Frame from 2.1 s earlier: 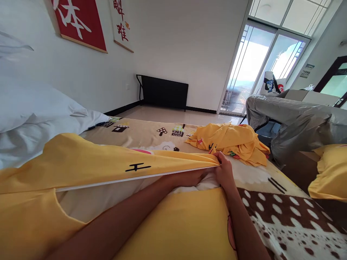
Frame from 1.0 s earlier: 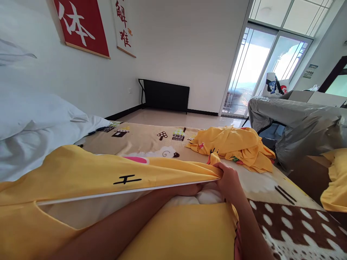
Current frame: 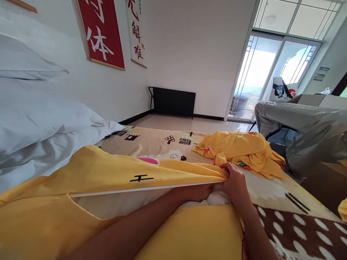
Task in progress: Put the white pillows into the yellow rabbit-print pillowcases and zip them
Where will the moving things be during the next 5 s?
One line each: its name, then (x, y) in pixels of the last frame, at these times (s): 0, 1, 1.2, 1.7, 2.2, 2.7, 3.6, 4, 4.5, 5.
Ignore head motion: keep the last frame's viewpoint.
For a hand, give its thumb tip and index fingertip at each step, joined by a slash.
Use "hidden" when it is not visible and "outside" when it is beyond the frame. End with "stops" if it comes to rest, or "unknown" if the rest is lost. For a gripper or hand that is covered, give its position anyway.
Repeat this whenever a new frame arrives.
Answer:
yellow rabbit-print pillowcase: (127, 181) (132, 180) (133, 180) (134, 179) (129, 184) (132, 188) (112, 213) outside hidden (9, 216)
white pillow: (114, 204) (120, 203) (121, 204) (122, 203) (113, 211) (119, 213) outside hidden hidden hidden
left hand: (214, 189)/(224, 180) (218, 188)/(226, 177) (215, 184)/(222, 175) (219, 187)/(227, 179) (210, 193)/(217, 186) (213, 188)/(215, 187) outside (33, 168)/(99, 135) unknown
right hand: (226, 181)/(220, 171) (222, 179)/(218, 175) (224, 179)/(220, 173) (224, 181)/(218, 173) (223, 185)/(215, 181) (224, 194)/(216, 194) unknown

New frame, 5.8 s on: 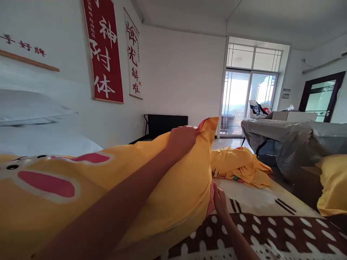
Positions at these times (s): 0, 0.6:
left hand: (199, 131)/(194, 138) (200, 119)/(192, 127)

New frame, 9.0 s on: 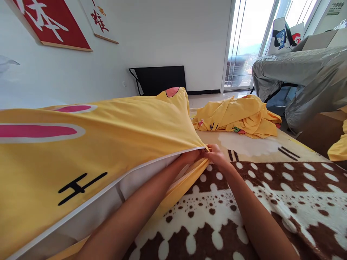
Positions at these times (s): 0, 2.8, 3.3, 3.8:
yellow rabbit-print pillowcase: (100, 155) (92, 168) (89, 160) (92, 172)
right hand: (201, 152)/(202, 153) (204, 165)/(211, 168) (206, 153)/(204, 151) (195, 144)/(194, 151)

